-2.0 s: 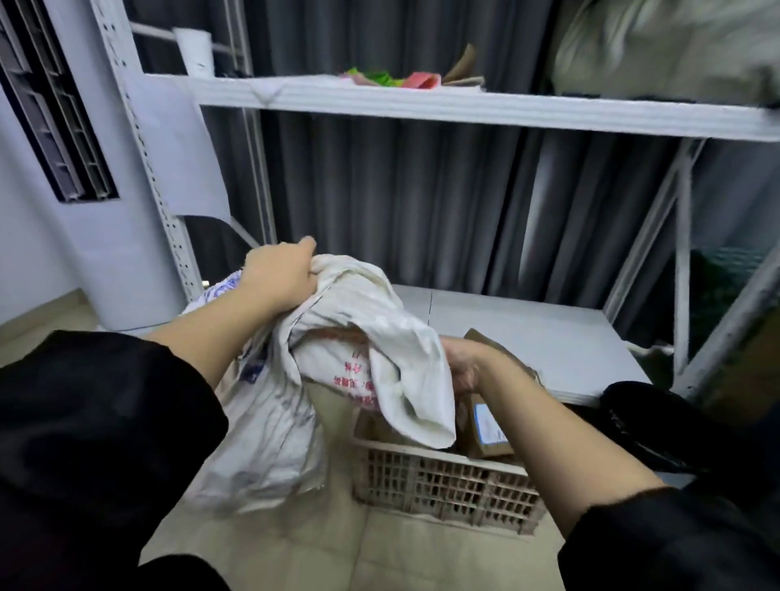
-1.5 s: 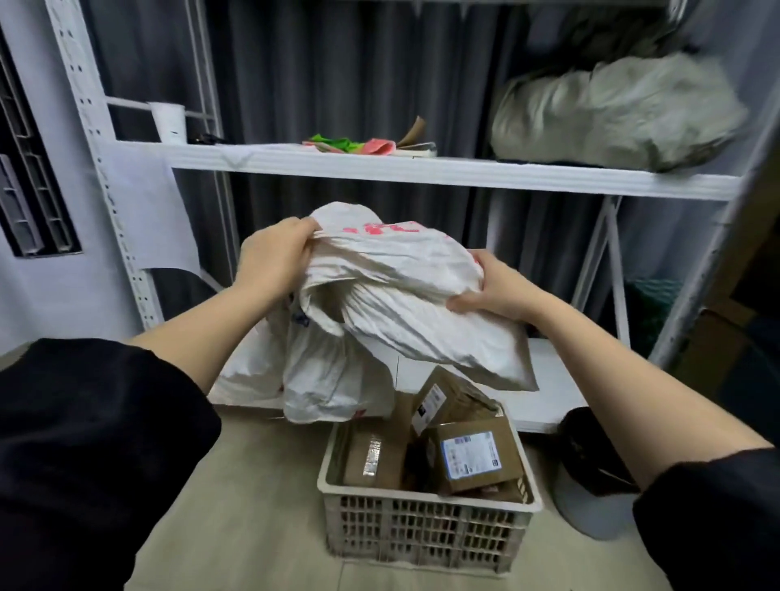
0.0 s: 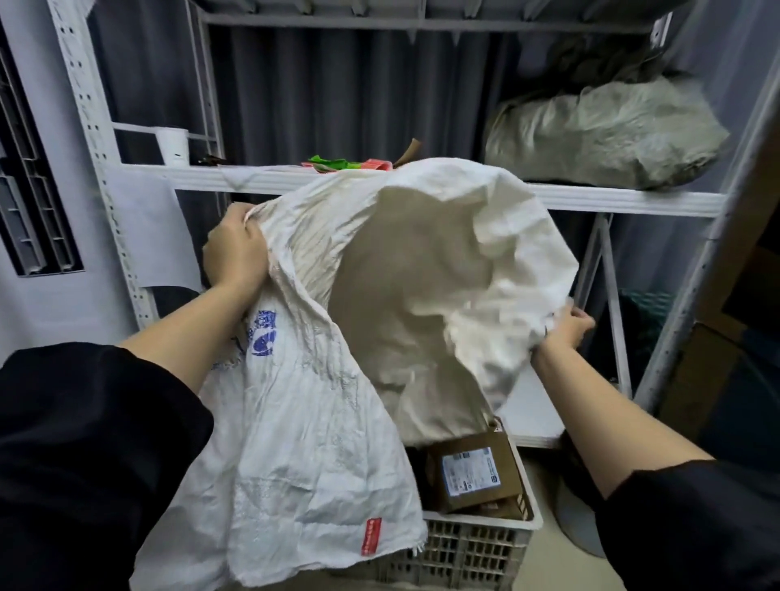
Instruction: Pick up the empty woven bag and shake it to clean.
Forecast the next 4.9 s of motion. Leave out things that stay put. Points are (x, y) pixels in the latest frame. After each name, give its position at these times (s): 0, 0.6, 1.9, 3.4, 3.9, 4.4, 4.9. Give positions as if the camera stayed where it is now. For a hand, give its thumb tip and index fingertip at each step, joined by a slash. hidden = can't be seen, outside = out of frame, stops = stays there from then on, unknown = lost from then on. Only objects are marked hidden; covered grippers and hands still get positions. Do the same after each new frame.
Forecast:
white printed woven bag: (341, 359) (337, 366) (401, 406) (467, 442) (424, 411) (412, 394) (412, 381)
left hand: (246, 219)/(256, 213) (266, 207)/(271, 201) (344, 250)/(338, 282) (343, 364)/(372, 389) (321, 287)/(321, 284) (258, 262)/(270, 255) (330, 263)/(298, 239)
right hand: (562, 294)/(563, 306) (538, 307)/(553, 282) (568, 269)/(566, 289) (554, 307)/(549, 299) (553, 293)/(550, 288) (604, 285)/(592, 297) (561, 304)/(559, 271)

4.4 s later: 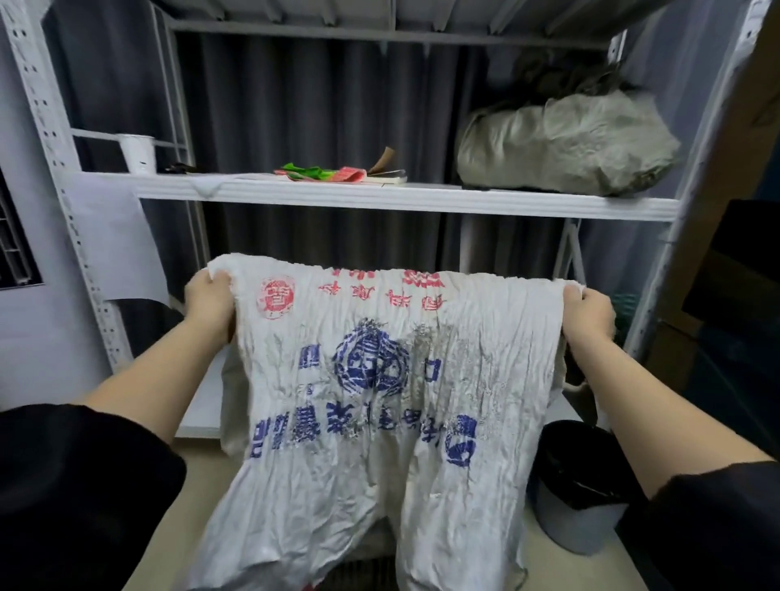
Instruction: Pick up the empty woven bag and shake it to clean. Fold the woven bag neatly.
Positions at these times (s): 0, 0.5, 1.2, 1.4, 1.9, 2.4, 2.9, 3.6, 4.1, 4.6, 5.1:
white printed woven bag: (388, 402) (388, 388) (382, 410) (373, 402) (377, 380) (376, 396) (375, 358) (371, 355) (362, 343) (356, 354) (346, 353)
left hand: (227, 272)/(239, 265) (302, 272)/(269, 248) (202, 261)/(201, 295) (187, 264)/(193, 293) (205, 269)/(204, 256) (213, 262)/(208, 260) (260, 225)/(227, 194) (266, 260)/(234, 184) (263, 221)/(247, 224) (362, 204)/(345, 205) (356, 199)/(333, 196)
right hand: (571, 288)/(560, 300) (531, 307)/(528, 275) (575, 290)/(564, 302) (592, 284)/(580, 290) (562, 271)/(560, 255) (577, 256)/(575, 262) (535, 233)/(552, 219) (511, 257)/(521, 247) (503, 259)/(506, 255) (392, 240)/(385, 223) (344, 248)/(336, 208)

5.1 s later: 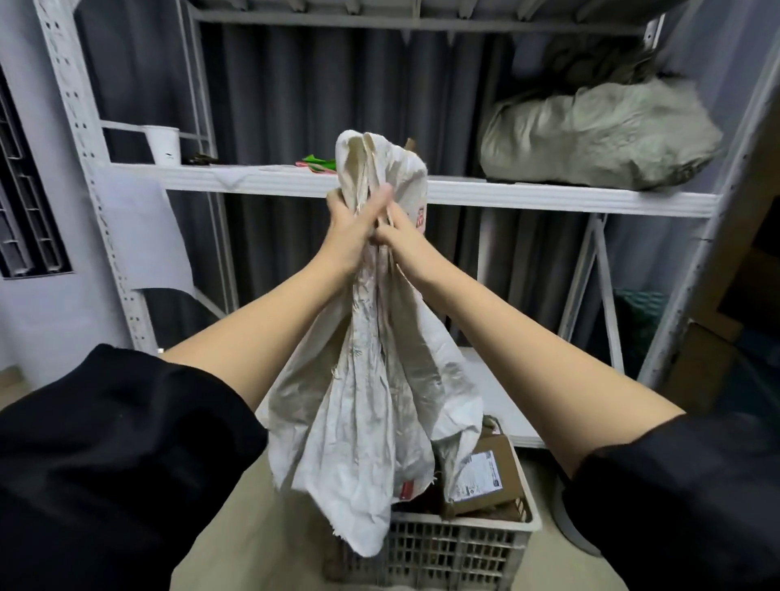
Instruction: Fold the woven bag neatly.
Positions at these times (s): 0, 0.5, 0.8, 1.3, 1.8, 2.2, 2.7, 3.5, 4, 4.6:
white printed woven bag: (372, 347) (369, 311) (375, 288) (359, 304) (358, 305) (379, 354) (399, 328) (395, 347) (372, 369) (404, 376)
left hand: (386, 192)/(361, 188) (304, 187)/(288, 180) (288, 176)/(272, 173) (298, 181)/(284, 181) (312, 158)/(294, 158) (411, 182)/(376, 189) (345, 234)/(309, 231) (322, 234)/(329, 241) (420, 182)/(385, 173) (375, 194)/(352, 152)
right hand: (372, 241)/(364, 201) (435, 392)/(486, 344) (478, 387)/(491, 398) (450, 483)/(444, 445) (333, 331)/(393, 277) (351, 238)/(385, 213) (467, 251)/(457, 242) (493, 265)/(483, 268) (450, 268)/(441, 280) (484, 274)/(472, 281)

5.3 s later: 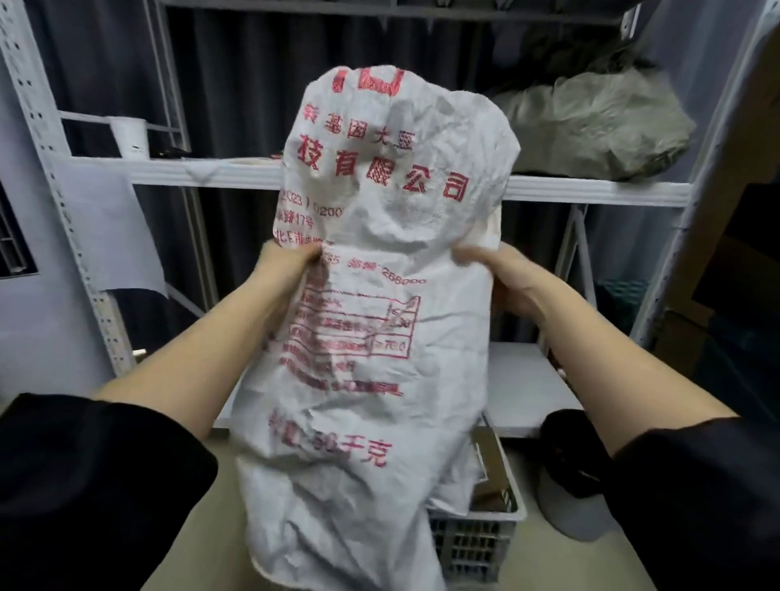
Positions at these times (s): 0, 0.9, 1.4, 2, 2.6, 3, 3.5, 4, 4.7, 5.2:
white printed woven bag: (378, 329) (297, 292) (302, 294) (357, 315) (371, 374) (347, 395) (368, 422) (322, 393) (288, 297) (225, 329)
left hand: (327, 247)/(325, 240) (209, 254)/(199, 250) (222, 249)/(212, 247) (296, 251)/(309, 254) (279, 265)/(276, 285) (286, 303)/(272, 294) (281, 345)/(272, 298) (238, 298)/(229, 298) (226, 319)/(181, 328) unknown
right hand: (451, 250)/(444, 247) (409, 354)/(383, 355) (446, 374)/(443, 388) (407, 292)/(458, 259) (452, 291)/(449, 295) (419, 322)/(466, 305) (420, 341)/(424, 306) (416, 327)/(420, 326) (378, 299)/(371, 287) unknown

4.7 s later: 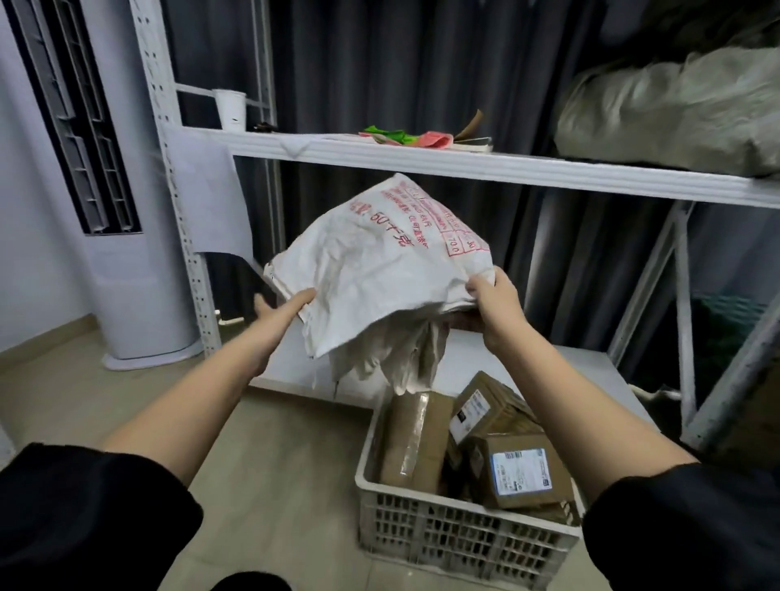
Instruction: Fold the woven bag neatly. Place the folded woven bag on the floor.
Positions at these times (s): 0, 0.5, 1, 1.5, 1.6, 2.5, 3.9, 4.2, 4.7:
white printed woven bag: (380, 274) (319, 300) (266, 322) (262, 393) (252, 416) (281, 499) (273, 476) (270, 476) (275, 468)

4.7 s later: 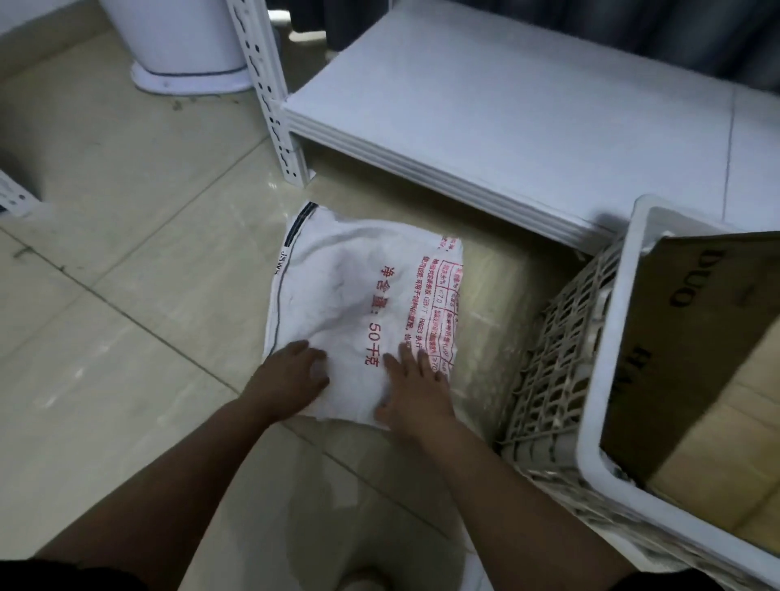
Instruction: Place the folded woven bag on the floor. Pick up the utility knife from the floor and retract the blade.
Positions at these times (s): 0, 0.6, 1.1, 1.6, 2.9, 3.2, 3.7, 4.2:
left hand: (330, 370)/(323, 349) (555, 350)/(523, 376) unknown
right hand: (378, 403)/(386, 350) (718, 465)/(677, 435) unknown

